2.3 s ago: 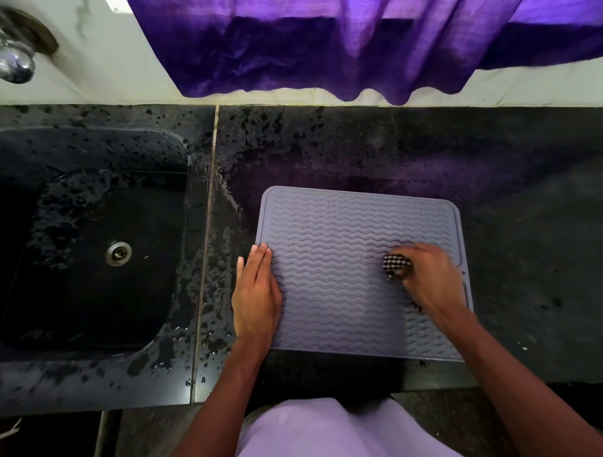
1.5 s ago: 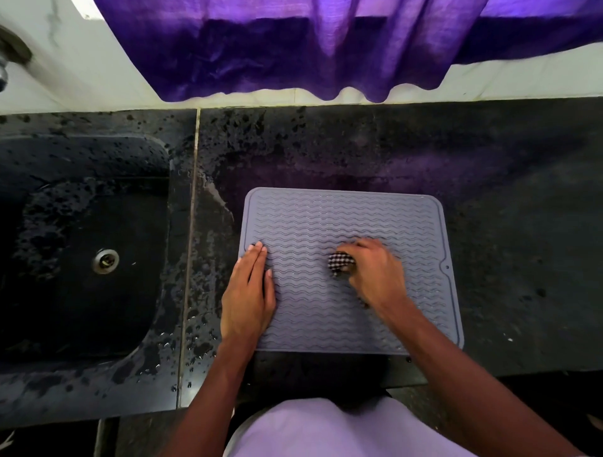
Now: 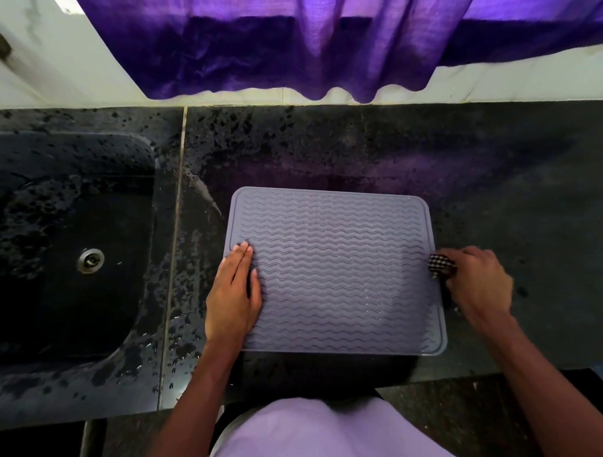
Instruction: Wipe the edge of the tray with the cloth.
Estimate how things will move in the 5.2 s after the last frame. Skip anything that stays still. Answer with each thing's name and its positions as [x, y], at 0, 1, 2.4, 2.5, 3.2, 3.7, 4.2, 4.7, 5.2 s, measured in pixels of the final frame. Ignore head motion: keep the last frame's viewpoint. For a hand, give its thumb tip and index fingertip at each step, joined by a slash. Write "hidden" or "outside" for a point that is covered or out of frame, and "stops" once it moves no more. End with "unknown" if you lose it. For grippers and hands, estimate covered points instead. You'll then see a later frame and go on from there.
black and white checkered cloth: [442, 266] [408, 259] [248, 271] [254, 272] [373, 269] [309, 279] [434, 281] [328, 279] [450, 281]
left hand: [252, 271]/[245, 248] [230, 274]/[230, 256] [235, 285]/[232, 252] [230, 278]/[232, 252] [234, 275]/[240, 251] [245, 275]/[244, 251] stops
right hand: [456, 283]/[441, 257] [416, 281]/[407, 253] [259, 279]/[246, 252] [266, 279]/[252, 252] [380, 288]/[371, 260] [320, 290]/[305, 264] [446, 306]/[436, 275] [344, 289]/[328, 265] [467, 305]/[452, 278]

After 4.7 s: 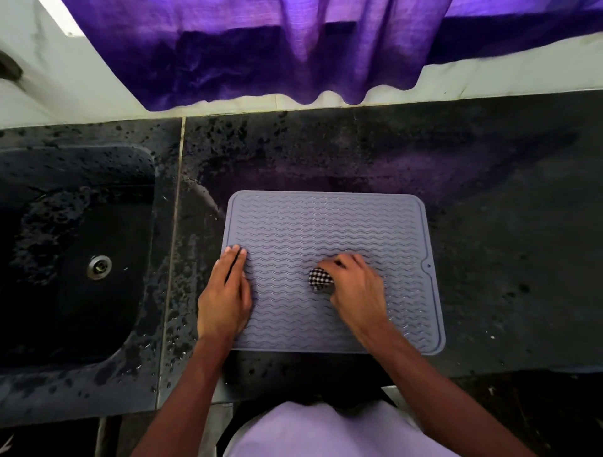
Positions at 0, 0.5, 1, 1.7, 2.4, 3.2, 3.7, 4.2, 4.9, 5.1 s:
black and white checkered cloth: [321, 279] [445, 279] [282, 273] [374, 280] [238, 283] [328, 284] [257, 298] [349, 289] [340, 300] [392, 298]
left hand: [242, 277]/[241, 253] [240, 279]/[240, 254] [243, 277]/[242, 253] [242, 276]/[240, 253] [223, 286]/[226, 250] [216, 278]/[226, 252] [226, 283]/[234, 254] [223, 287]/[234, 256] [227, 289]/[233, 255] [228, 290]/[233, 255]
right hand: [337, 288]/[320, 265] [464, 302]/[447, 275] [295, 282]/[279, 260] [387, 298]/[372, 270] [248, 293]/[234, 268] [342, 301]/[323, 272] [275, 296]/[256, 284] [370, 310]/[348, 276] [361, 321]/[340, 288] [416, 325]/[394, 286]

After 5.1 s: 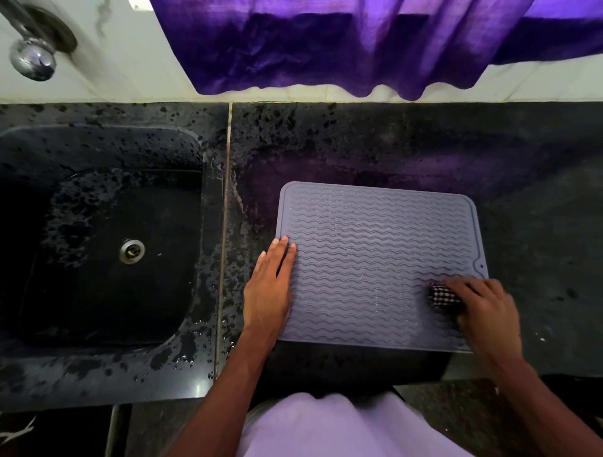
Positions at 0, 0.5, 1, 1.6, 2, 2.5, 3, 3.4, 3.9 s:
black and white checkered cloth: [445, 297] [316, 290] [442, 300] [407, 302] [493, 304] [434, 287] [449, 280] [490, 292] [308, 293]
left hand: [277, 281]/[286, 246] [278, 280]/[287, 245] [267, 288]/[285, 246] [266, 284]/[284, 246] [267, 282]/[285, 245] [267, 285]/[284, 245] [270, 282]/[285, 244] [269, 282]/[284, 245] [275, 277]/[285, 250]
right hand: [470, 325]/[448, 285] [337, 293]/[314, 279] [464, 323]/[441, 288] [430, 313]/[403, 289] [507, 324]/[494, 288] [450, 309]/[433, 277] [460, 297]/[449, 264] [500, 311]/[489, 277] [324, 305]/[302, 279]

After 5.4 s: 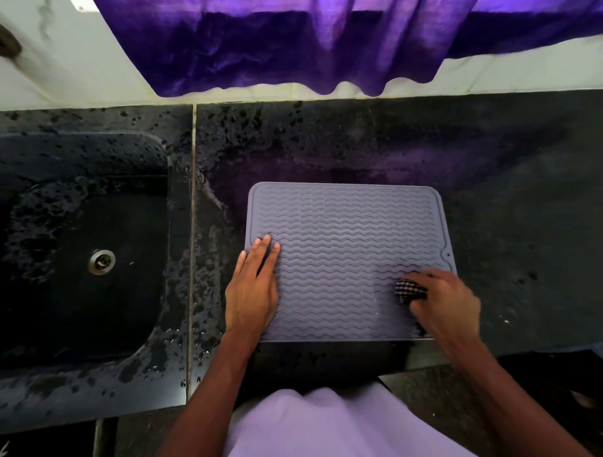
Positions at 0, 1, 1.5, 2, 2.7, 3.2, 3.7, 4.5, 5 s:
black and white checkered cloth: [410, 290] [443, 285] [386, 286] [478, 285] [270, 299] [373, 292] [330, 295] [379, 291] [461, 294]
left hand: [264, 269]/[270, 244] [266, 268]/[269, 244] [266, 270]/[270, 244] [260, 267]/[262, 246] [242, 286]/[250, 253] [244, 283]/[253, 253] [272, 272]/[271, 249] stops
right hand: [420, 306]/[406, 279] [443, 291]/[448, 272] [388, 293]/[385, 270] [472, 283]/[484, 269] [286, 304]/[269, 286] [388, 309]/[375, 280] [346, 313]/[331, 286] [388, 305]/[374, 276] [469, 308]/[458, 281]

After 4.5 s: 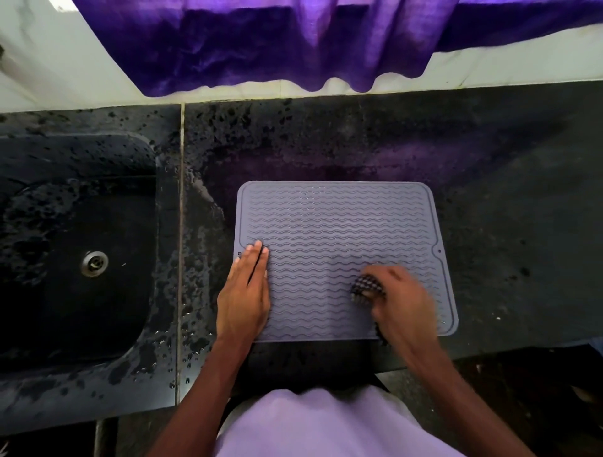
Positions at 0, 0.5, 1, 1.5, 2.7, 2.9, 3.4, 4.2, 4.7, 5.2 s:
black and white checkered cloth: [367, 289] [452, 291] [273, 322] [383, 315] [427, 295] [370, 297] [446, 276] [465, 254] [484, 235] [477, 238]
left hand: [260, 273]/[259, 250] [259, 274]/[259, 249] [249, 278]/[261, 249] [247, 279]/[258, 250] [290, 277]/[281, 250] [290, 277]/[281, 250] [295, 275]/[282, 246] [298, 275]/[283, 246] stops
right hand: [377, 304]/[362, 275] [460, 305]/[449, 278] [289, 324]/[270, 313] [408, 336]/[380, 308] [435, 310]/[424, 284] [385, 304]/[369, 286] [463, 298]/[446, 269] [466, 258]/[462, 238] [492, 216]/[492, 226] [491, 219]/[500, 225]

